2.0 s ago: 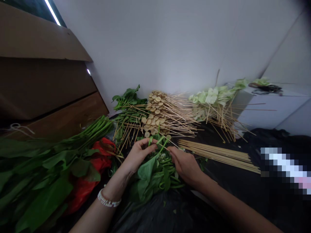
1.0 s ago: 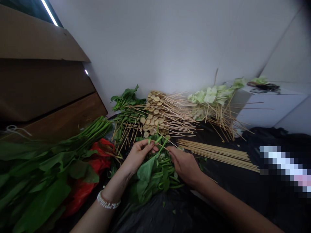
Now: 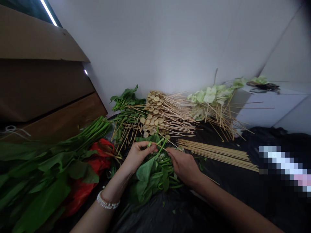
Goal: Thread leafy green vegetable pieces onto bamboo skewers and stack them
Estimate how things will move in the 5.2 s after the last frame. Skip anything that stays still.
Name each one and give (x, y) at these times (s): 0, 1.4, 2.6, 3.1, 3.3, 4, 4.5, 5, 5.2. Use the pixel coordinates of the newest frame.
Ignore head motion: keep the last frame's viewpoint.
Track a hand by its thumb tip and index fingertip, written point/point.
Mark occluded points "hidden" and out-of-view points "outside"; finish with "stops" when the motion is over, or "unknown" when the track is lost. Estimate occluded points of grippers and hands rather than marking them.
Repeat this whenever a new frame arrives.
bamboo skewer: (165, 149) (167, 150) (164, 147) (164, 147) (163, 148) (163, 155) (161, 156) (164, 153) (164, 153)
bunch of leafy green stems: (148, 163) (150, 164) (150, 155) (150, 155) (150, 155) (148, 160) stops
left hand: (158, 146)/(158, 149) (158, 157)/(160, 154) (152, 142)/(151, 139) (153, 143)/(152, 140) (154, 144)/(153, 143) (150, 143)/(153, 142) (151, 145)/(150, 141) (153, 145)/(154, 146) (155, 149)/(159, 151)
right hand: (171, 156)/(165, 154) (171, 153)/(167, 155) (171, 154)/(163, 148) (171, 155)/(163, 148) (171, 156)/(162, 150) (167, 160)/(160, 157) (167, 162)/(159, 158) (168, 158)/(162, 155) (168, 157)/(162, 155)

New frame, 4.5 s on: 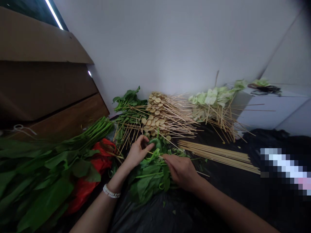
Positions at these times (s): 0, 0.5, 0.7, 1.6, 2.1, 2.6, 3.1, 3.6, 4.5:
bamboo skewer: (162, 156) (165, 153) (165, 153) (165, 149) (165, 150) (165, 150) (164, 152) stops
left hand: (152, 145)/(151, 142) (154, 145)/(155, 146) (157, 149)/(160, 152) (151, 139)/(152, 143) (153, 142)/(153, 144) (155, 144)/(153, 144) (156, 147)/(153, 150) (160, 152)/(160, 148) (158, 152)/(156, 149)
right hand: (168, 163)/(160, 159) (169, 158)/(163, 155) (169, 158)/(163, 155) (172, 156)/(165, 151) (172, 156)/(164, 151) (172, 157)/(164, 151) (172, 158)/(163, 153) (169, 157)/(163, 153) (169, 159)/(162, 156)

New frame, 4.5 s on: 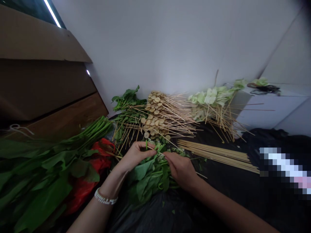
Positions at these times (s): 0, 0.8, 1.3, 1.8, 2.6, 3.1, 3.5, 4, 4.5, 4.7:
bamboo skewer: (163, 154) (165, 151) (174, 158) (172, 155) (167, 148) (167, 148) (167, 149) (165, 151) (165, 151) (181, 137)
bunch of leafy green stems: (147, 166) (147, 166) (154, 182) (152, 181) (146, 166) (146, 166) (146, 166) (144, 169) (145, 171) (158, 139)
left hand: (157, 151)/(156, 148) (156, 148)/(156, 156) (159, 150)/(159, 150) (164, 167)/(163, 163) (147, 140)/(149, 137) (147, 140)/(147, 137) (149, 141)/(148, 139) (153, 147)/(152, 146) (156, 149)/(158, 149) (139, 132)/(145, 138)
right hand: (168, 158)/(161, 156) (170, 156)/(164, 154) (178, 160)/(170, 161) (176, 159)/(169, 158) (173, 154)/(166, 150) (173, 154)/(166, 149) (172, 155)/(166, 150) (171, 157)/(163, 153) (172, 155)/(166, 153) (184, 142)/(180, 141)

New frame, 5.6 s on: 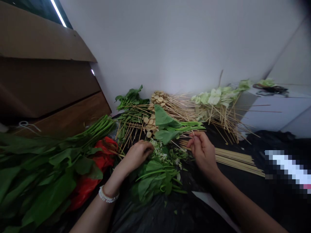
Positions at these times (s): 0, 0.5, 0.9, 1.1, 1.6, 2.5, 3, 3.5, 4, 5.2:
bamboo skewer: (189, 136) (180, 145) (170, 149) (170, 150) (170, 150) (168, 151) (167, 152) (167, 151) (167, 149) (167, 151)
bunch of leafy green stems: (171, 127) (156, 156) (152, 162) (151, 162) (151, 163) (151, 165) (150, 166) (151, 165) (150, 163) (148, 165)
left hand: (151, 151)/(154, 152) (146, 135)/(145, 132) (149, 139)/(148, 135) (151, 141)/(149, 136) (152, 141)/(150, 137) (153, 146)/(151, 142) (156, 149)/(155, 146) (159, 149)/(158, 151) (157, 144)/(156, 144) (155, 144)/(153, 146)
right hand: (194, 137)/(190, 136) (185, 145)/(181, 149) (174, 153)/(171, 158) (174, 153)/(170, 157) (173, 153)/(169, 157) (174, 156)/(167, 156) (173, 157)/(166, 156) (172, 156)/(166, 155) (173, 155)/(166, 153) (173, 156)/(167, 158)

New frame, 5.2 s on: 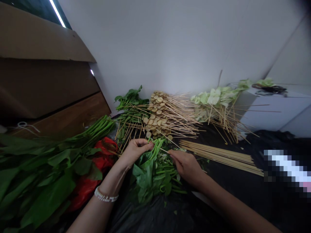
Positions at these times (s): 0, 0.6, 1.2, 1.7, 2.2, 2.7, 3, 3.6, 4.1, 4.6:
bamboo skewer: (166, 151) (170, 143) (176, 86) (139, 104) (141, 109) hidden hidden hidden hidden hidden
bunch of leafy green stems: (148, 165) (145, 145) (151, 69) (129, 95) (134, 99) stops
bamboo skewer: hidden hidden hidden hidden hidden hidden hidden hidden (195, 144) (196, 152)
left hand: (155, 144)/(153, 147) (153, 147)/(151, 133) (153, 142)/(149, 130) (151, 142)/(151, 133) (152, 142)/(153, 136) (157, 146)/(157, 146) (166, 163)/(165, 164) (162, 159)/(164, 161) (165, 160)/(165, 159) (157, 148)/(159, 145)
right hand: (172, 156)/(166, 158) (176, 149)/(170, 149) (181, 101)/(175, 97) (142, 104)/(142, 105) (152, 106)/(150, 107) (178, 149)/(173, 151) (201, 141)/(198, 142) (200, 144)/(200, 147) (195, 141)/(194, 143) (185, 146)/(179, 143)

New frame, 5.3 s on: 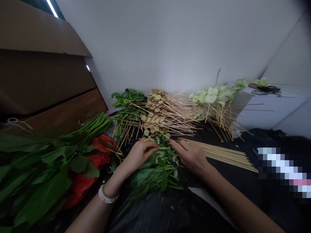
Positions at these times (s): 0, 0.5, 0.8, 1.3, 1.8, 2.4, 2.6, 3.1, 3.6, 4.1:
bamboo skewer: (185, 148) (187, 150) (184, 155) (185, 156) (184, 157) (181, 157) (178, 154) (177, 155) (175, 150) (174, 149)
long leafy green stem: (150, 162) (148, 152) (148, 154) (148, 155) (148, 156) (148, 157) (148, 156) (150, 159) (155, 168) (154, 165)
green leaf piece: hidden hidden hidden hidden hidden hidden hidden hidden (151, 159) (145, 154)
left hand: (158, 150)/(159, 150) (156, 141)/(158, 138) (157, 141)/(159, 140) (158, 145)/(159, 143) (160, 147)/(159, 146) (158, 145)/(158, 145) (154, 142)/(154, 142) (158, 145)/(160, 147) (159, 155)/(161, 154) (152, 140)/(151, 138)
right hand: (180, 147)/(170, 141) (178, 150)/(167, 141) (175, 152)/(167, 144) (174, 152)/(166, 144) (173, 153)/(166, 146) (171, 153)/(165, 148) (173, 153)/(166, 149) (172, 152)/(166, 151) (174, 151)/(169, 151) (173, 151)/(169, 150)

